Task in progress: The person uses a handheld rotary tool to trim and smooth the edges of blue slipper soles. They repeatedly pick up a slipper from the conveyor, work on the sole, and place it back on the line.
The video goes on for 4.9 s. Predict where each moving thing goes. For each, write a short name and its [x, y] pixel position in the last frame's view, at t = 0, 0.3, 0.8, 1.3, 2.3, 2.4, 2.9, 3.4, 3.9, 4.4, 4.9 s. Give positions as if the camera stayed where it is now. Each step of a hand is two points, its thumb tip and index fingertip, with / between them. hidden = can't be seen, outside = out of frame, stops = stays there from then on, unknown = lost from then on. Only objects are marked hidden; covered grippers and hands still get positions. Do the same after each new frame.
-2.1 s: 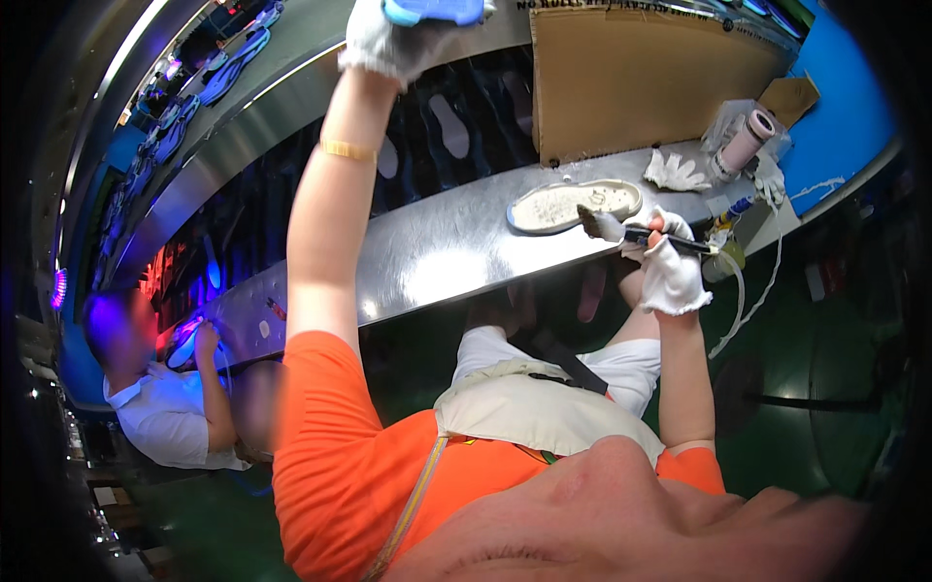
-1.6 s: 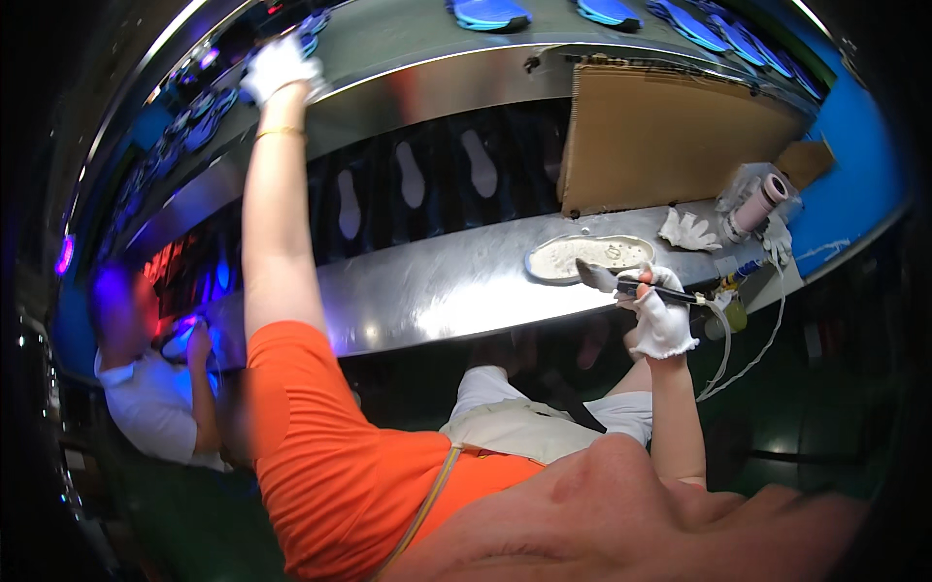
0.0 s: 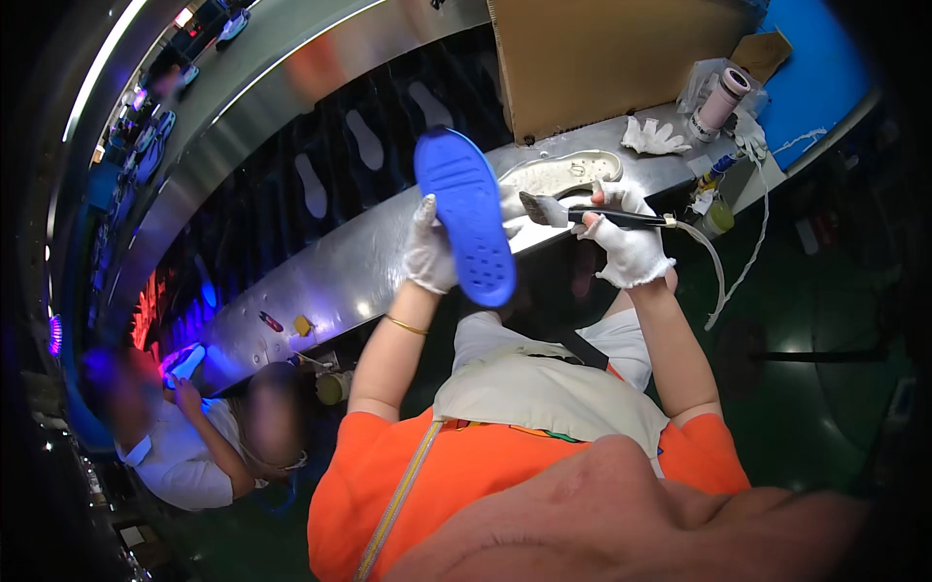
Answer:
black brush tool with hose: [597, 217] [579, 208] [561, 274] [567, 224] [571, 284] [577, 265] [554, 265] [567, 249] [561, 242] [562, 234] [577, 224]
blue slipper sole: [466, 215] [516, 247] [510, 239] [529, 250] [525, 259] [515, 242] [474, 191] [480, 178] [513, 177] [504, 188] [478, 163]
left hand: [428, 194]/[484, 185] [460, 206]/[533, 196] [449, 198]/[522, 188] [474, 213]/[522, 194] [479, 237]/[537, 241] [467, 227]/[534, 223] [417, 199]/[492, 165] [407, 192]/[507, 157] [471, 154]/[529, 165] [495, 142]/[525, 173] [449, 133]/[482, 138]
right hand: [585, 217]/[592, 204] [569, 214]/[573, 200] [556, 271]/[553, 260] [549, 226]/[553, 204] [558, 285]/[562, 274] [559, 269]/[564, 260] [538, 264]/[543, 254] [553, 249]/[554, 241] [551, 259]/[551, 252] [551, 253]/[551, 243] [569, 237]/[567, 229]

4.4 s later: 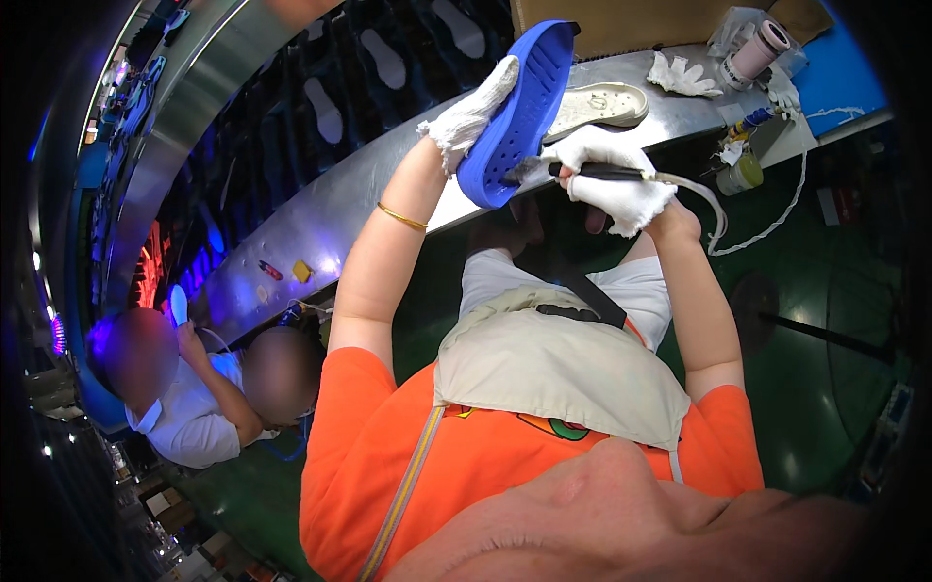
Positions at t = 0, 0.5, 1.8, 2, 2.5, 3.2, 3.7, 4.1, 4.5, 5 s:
black brush tool with hose: [585, 172] [603, 161] [592, 179] [570, 208] [597, 176] [575, 210] [587, 197] [590, 186] [592, 200] [601, 184]
blue slipper sole: [520, 116] [487, 87] [525, 159] [516, 147] [519, 139] [519, 94] [528, 97] [534, 96] [562, 119] [569, 150]
left hand: [508, 65]/[543, 101] [453, 55]/[492, 61] [468, 116]/[533, 111] [458, 110]/[523, 102] [446, 110]/[517, 95] [449, 108]/[529, 88] [451, 91]/[536, 80] [459, 78]/[548, 79] [516, 82]/[560, 97] [557, 107]/[577, 122]
right hand: [572, 192]/[573, 181] [594, 175]/[592, 167] [564, 192]/[566, 170] [553, 209]/[553, 188] [575, 183]/[574, 170] [561, 212]/[560, 201] [572, 206]/[569, 196] [577, 198]/[576, 181] [580, 216]/[577, 200] [593, 207]/[581, 195]

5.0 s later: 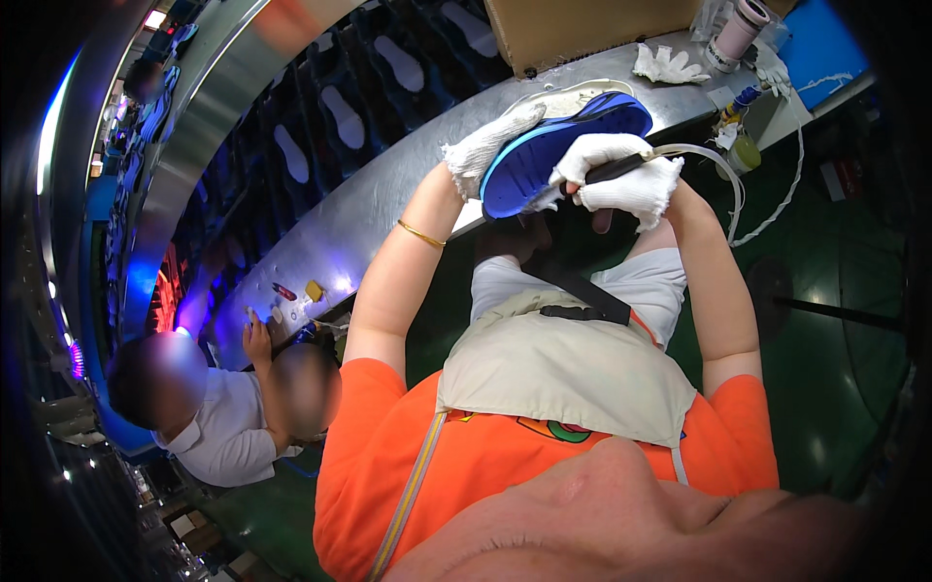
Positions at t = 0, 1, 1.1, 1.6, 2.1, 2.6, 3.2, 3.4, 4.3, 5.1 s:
black brush tool with hose: [590, 178] [572, 211] [568, 211] [591, 153] [615, 111] [595, 132] [638, 146] [601, 158] [584, 171] [593, 173]
blue slipper sole: [558, 148] [511, 111] [514, 120] [523, 134] [536, 144] [517, 144] outside outside outside outside
blue slipper sole: hidden hidden hidden [156, 101] [156, 101] [156, 101] [156, 101] [156, 101] [175, 90] [355, 160]
left hand: [540, 107]/[564, 120] [456, 106]/[529, 98] [458, 114]/[528, 104] [479, 144]/[512, 125] [493, 140]/[551, 127] [468, 138]/[526, 128] outside outside [165, 83]/[168, 96] [342, 127]/[401, 103]
right hand: [584, 201]/[571, 190] [549, 218]/[547, 213] [549, 212]/[546, 208] [564, 162]/[563, 152] [592, 104]/[594, 97] [583, 145]/[580, 131] [626, 151]/[635, 146] [591, 166]/[601, 158] [573, 187]/[573, 170] [583, 181]/[587, 164]

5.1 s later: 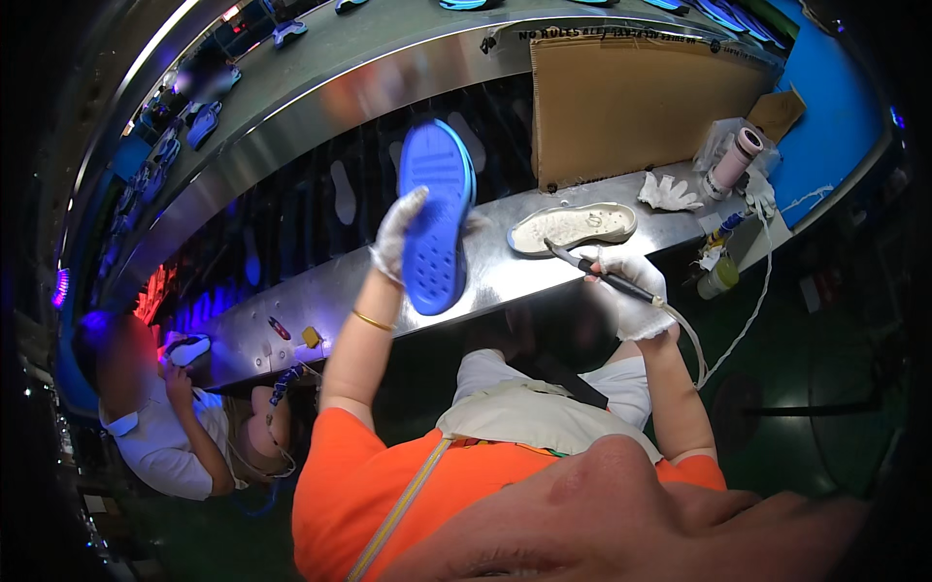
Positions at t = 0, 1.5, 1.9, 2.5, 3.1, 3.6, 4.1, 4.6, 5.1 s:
black brush tool with hose: [603, 274] [582, 265] [570, 288] [575, 313] [592, 310] [588, 283] [575, 294] [572, 285] [579, 281]
blue slipper sole: [435, 215] [546, 288] [536, 286] [529, 304] [537, 279] [513, 241] [497, 224] [489, 215] [488, 217]
left hand: [419, 187]/[466, 184] [496, 247]/[543, 233] [487, 246]/[539, 242] [484, 249]/[537, 255] [491, 253]/[556, 264] [463, 232]/[546, 219] [439, 228]/[530, 203] [429, 226]/[531, 197] [426, 230]/[523, 198]
right hand: [594, 280]/[600, 266] [566, 264]/[570, 247] [554, 286]/[558, 270] [560, 318]/[564, 306] [578, 307]/[584, 301] [572, 286]/[571, 282] [557, 292]/[556, 289] [564, 286]/[557, 282] [568, 275]/[562, 268]

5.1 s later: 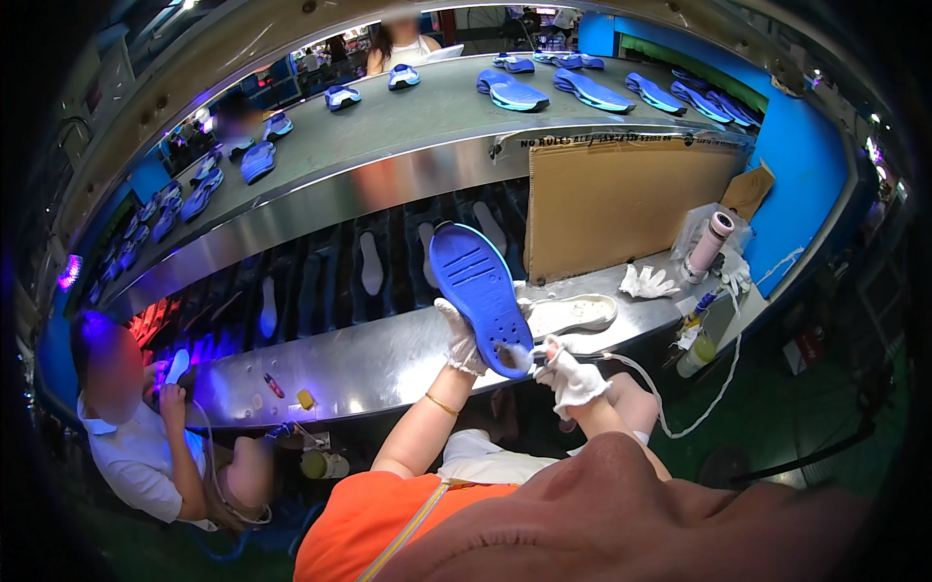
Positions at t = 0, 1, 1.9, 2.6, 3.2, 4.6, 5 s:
black brush tool with hose: [556, 356] [552, 353] [558, 349] [572, 326] [559, 348] [560, 360] [548, 377]
blue slipper sole: [482, 298] [513, 293] [502, 313] [518, 370] [517, 360] [519, 319] [512, 304]
left hand: [429, 308]/[510, 286] [475, 277]/[532, 282] [506, 271]/[526, 294] [498, 334]/[538, 336] [482, 329]/[525, 328] [477, 317]/[527, 314] [463, 307]/[521, 300]
right hand: [547, 352]/[542, 346] [542, 365]/[543, 360] [548, 366]/[545, 360] [555, 328]/[559, 320] [546, 352]/[549, 341] [547, 364]/[551, 355] [534, 380]/[537, 374]

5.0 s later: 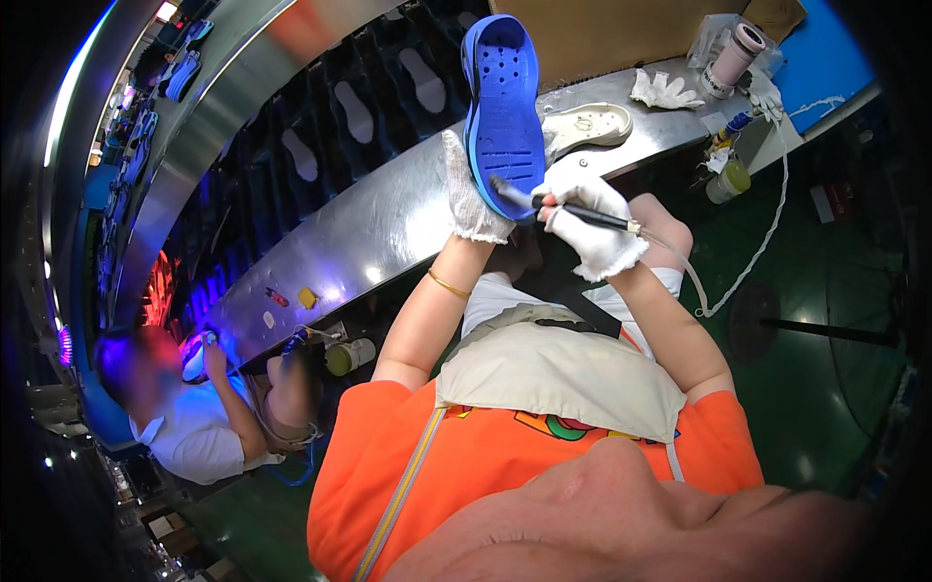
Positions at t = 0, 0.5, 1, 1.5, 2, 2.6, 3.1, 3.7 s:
black brush tool with hose: [565, 208] [565, 194] [564, 193] [574, 197] [588, 182] [552, 219] [565, 183] [578, 130]
blue slipper sole: [504, 119] [502, 117] [519, 119] [547, 163] [540, 176] [502, 124] [510, 151] [523, 160]
left hand: [440, 134]/[515, 112] [440, 120]/[515, 107] [457, 104]/[523, 101] [525, 125]/[556, 131] [532, 131]/[558, 142] [451, 116]/[512, 107] [486, 160]/[517, 148] [477, 152]/[528, 141]
right hand: [548, 213]/[550, 205] [552, 206]/[552, 194] [554, 206]/[553, 190] [563, 219]/[560, 208] [582, 204]/[573, 191] [528, 228]/[525, 220] [547, 180]/[544, 179] [559, 129]/[562, 119]

